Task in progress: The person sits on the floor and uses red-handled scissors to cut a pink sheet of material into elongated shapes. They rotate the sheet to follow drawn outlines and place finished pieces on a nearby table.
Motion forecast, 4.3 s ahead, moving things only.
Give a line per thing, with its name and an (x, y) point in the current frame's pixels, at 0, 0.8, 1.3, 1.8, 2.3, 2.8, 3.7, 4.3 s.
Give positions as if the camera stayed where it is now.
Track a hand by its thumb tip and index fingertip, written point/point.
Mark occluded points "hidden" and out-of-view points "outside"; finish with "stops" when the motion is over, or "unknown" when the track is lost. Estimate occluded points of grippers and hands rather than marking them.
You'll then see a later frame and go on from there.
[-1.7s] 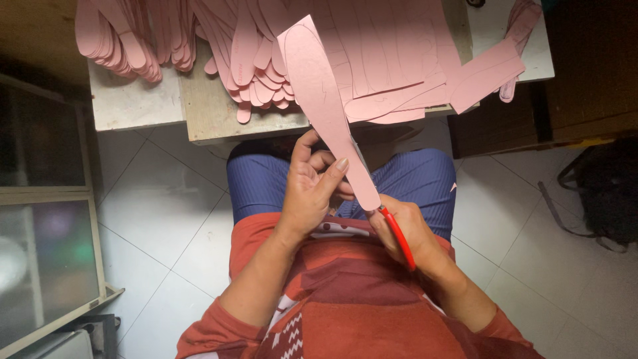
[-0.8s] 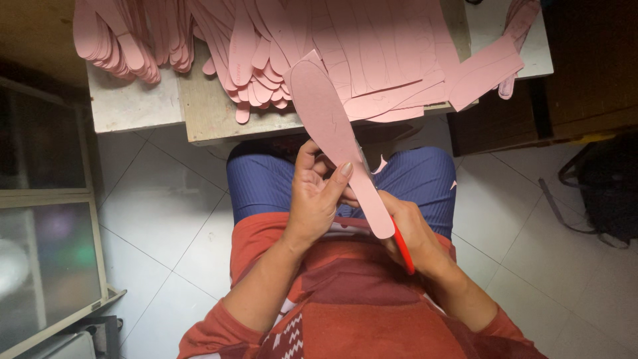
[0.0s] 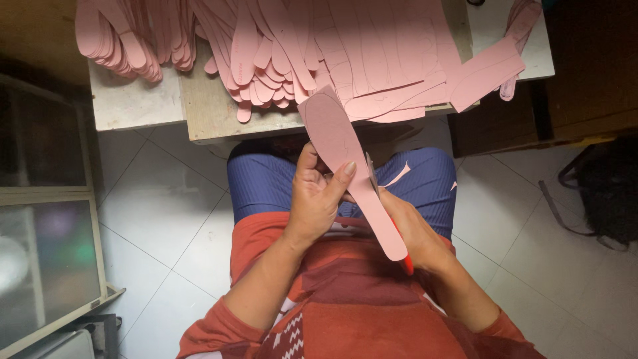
red-handled scissors: (380, 197) (380, 196) (383, 199) (385, 200) (383, 198) (394, 193) (398, 193) (403, 196)
elongated pink cutout: (349, 172) (344, 166) (357, 200) (360, 203) (355, 203) (361, 217) (347, 218) (339, 218)
left hand: (351, 165)/(342, 146) (325, 158)/(338, 156) (347, 171)/(334, 139) (351, 173)/(337, 142) (343, 159)/(335, 136) (366, 169)/(363, 145) (369, 171)/(372, 145) (366, 176)/(375, 153)
right hand: (367, 216)/(352, 186) (371, 205)/(367, 205) (373, 206)/(363, 192) (374, 200)/(364, 195) (374, 203)/(373, 206) (387, 200)/(369, 168) (389, 198)/(377, 195) (397, 204)/(390, 210)

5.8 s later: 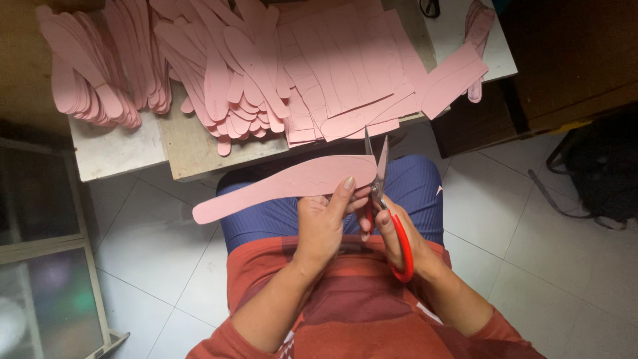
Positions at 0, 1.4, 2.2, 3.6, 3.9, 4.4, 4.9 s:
red-handled scissors: (382, 203) (369, 216) (370, 219) (376, 216) (373, 211) (359, 218) (357, 241)
elongated pink cutout: (289, 183) (270, 153) (267, 146) (301, 147) (300, 146) (256, 73) (236, 36)
left hand: (348, 180)/(360, 178) (337, 182)/(333, 173) (321, 178)/(314, 166) (344, 192)/(339, 180) (343, 189)/(338, 180) (282, 120)/(252, 93) (367, 119)/(351, 72)
right hand: (386, 213)/(353, 202) (362, 224)/(355, 225) (360, 226)/(376, 234) (363, 221)/(371, 228) (362, 216)/(373, 229) (349, 227)/(370, 231) (344, 254)/(355, 233)

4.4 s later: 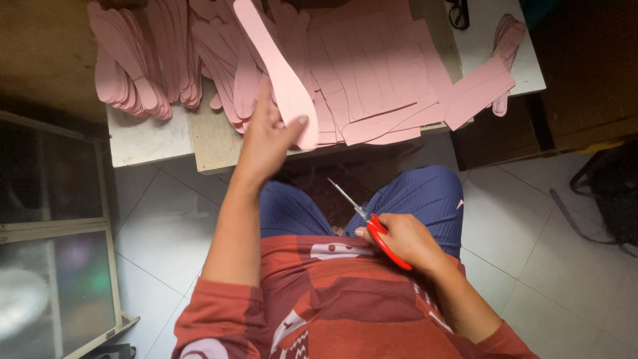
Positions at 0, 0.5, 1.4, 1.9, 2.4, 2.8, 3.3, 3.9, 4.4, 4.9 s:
red-handled scissors: (370, 222) (366, 245) (374, 229) (385, 202) (454, 173) (462, 169) (395, 196) (382, 216) (388, 216) (392, 216)
elongated pink cutout: (280, 74) (264, 38) hidden hidden hidden hidden hidden hidden hidden hidden
pink sheet with drawn outlines: (369, 65) (369, 65) (367, 89) (372, 90) (403, 114) (393, 111) (298, 81) (322, 88) (324, 90) (337, 98)
left hand: (302, 121)/(275, 93) (385, 125)/(373, 78) (372, 139)/(385, 106) (365, 130)/(379, 111) (373, 183)/(396, 163) (353, 169)/(331, 132) (319, 145)/(305, 129) (330, 155)/(320, 132) (334, 157)/(322, 135) (341, 165)/(330, 140)
right hand: (359, 231)/(379, 237) (352, 257)/(364, 238) (367, 230)/(380, 225) (372, 204)/(375, 210) (437, 171)/(416, 158) (416, 181)/(411, 159) (390, 202)/(379, 204) (380, 237)/(357, 214) (381, 222)/(378, 236) (389, 220)/(373, 229)

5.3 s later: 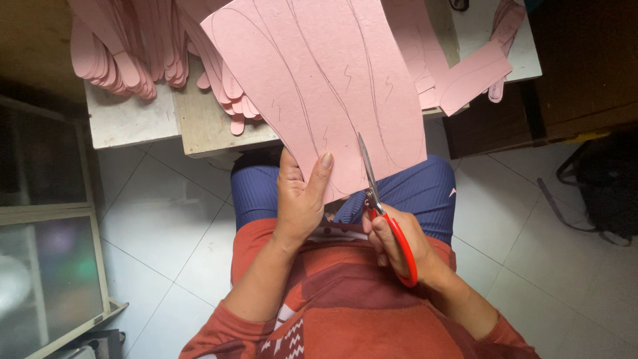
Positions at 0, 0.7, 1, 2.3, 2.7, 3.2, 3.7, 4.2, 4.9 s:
red-handled scissors: (380, 210) (377, 211) (386, 213) (384, 214) (385, 220) (392, 222) (382, 214) stops
pink sheet with drawn outlines: (324, 92) (313, 97) (340, 102) (330, 118) (321, 112) (324, 119) (336, 132) stops
left hand: (327, 158)/(318, 136) (316, 157)/(304, 133) (331, 163)/(323, 138) (324, 157)/(315, 134) (318, 150)/(309, 126) (318, 162)/(312, 142) (327, 168)/(321, 145) (332, 168)/(324, 145) (325, 168)/(316, 141)
right hand: (377, 215)/(369, 233) (384, 217)/(361, 237) (387, 215)/(364, 234) (386, 215)/(380, 243) (386, 227)/(371, 244) (402, 234)/(377, 246) (387, 213)/(367, 242) (394, 217)/(367, 245) (389, 221)/(385, 250)

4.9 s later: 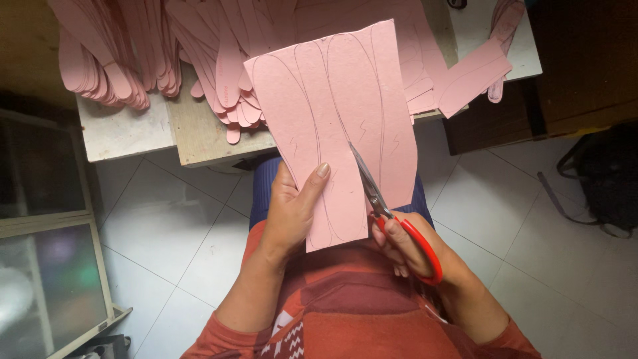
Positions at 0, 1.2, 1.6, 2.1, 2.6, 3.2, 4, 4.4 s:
red-handled scissors: (387, 214) (392, 211) (396, 208) (392, 210) (390, 211) (389, 200) (384, 181) (380, 172)
pink sheet with drawn outlines: (336, 132) (356, 151) (369, 171) (364, 172) (357, 171) (359, 184) (357, 179) (352, 170)
left hand: (323, 169)/(314, 142) (324, 154)/(319, 132) (338, 165)/(334, 145) (337, 165)/(333, 147) (333, 152)/(326, 134) (339, 158)/(328, 132) (339, 152)/(329, 130) (333, 144)/(326, 125)
right hand: (389, 219)/(386, 247) (390, 213)/(383, 239) (384, 219)/(364, 211) (377, 212)/(369, 210) (368, 219)/(364, 213) (363, 223)/(360, 200) (362, 202)/(356, 178) (358, 195)/(356, 181)

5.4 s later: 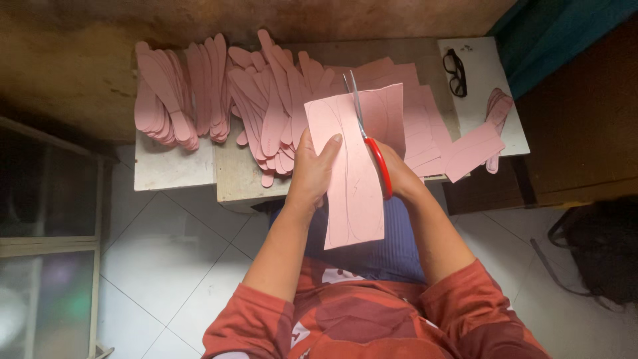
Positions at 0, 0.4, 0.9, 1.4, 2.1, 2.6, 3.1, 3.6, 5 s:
red-handled scissors: (367, 142) (362, 115) (385, 198) (388, 236) (414, 225) (417, 225) (419, 227) (428, 229) (425, 239)
pink sheet with drawn outlines: (349, 165) (343, 141) (339, 186) (345, 221) (360, 246) (367, 246) (362, 243) (358, 241) (333, 225)
left hand: (338, 135)/(335, 124) (336, 103)/(332, 98) (323, 151)/(325, 140) (343, 178)/(343, 167) (374, 195)/(377, 174) (379, 197)/(382, 180) (377, 196)/(378, 182) (386, 202)/(389, 192) (328, 186)/(343, 200)
right hand: (356, 150)/(351, 147) (345, 109)/(336, 124) (364, 220)/(354, 200) (366, 260)/(365, 243) (406, 245)/(389, 194) (419, 246)/(384, 204) (425, 246)/(398, 239) (440, 253)/(396, 227) (428, 246)/(432, 266)

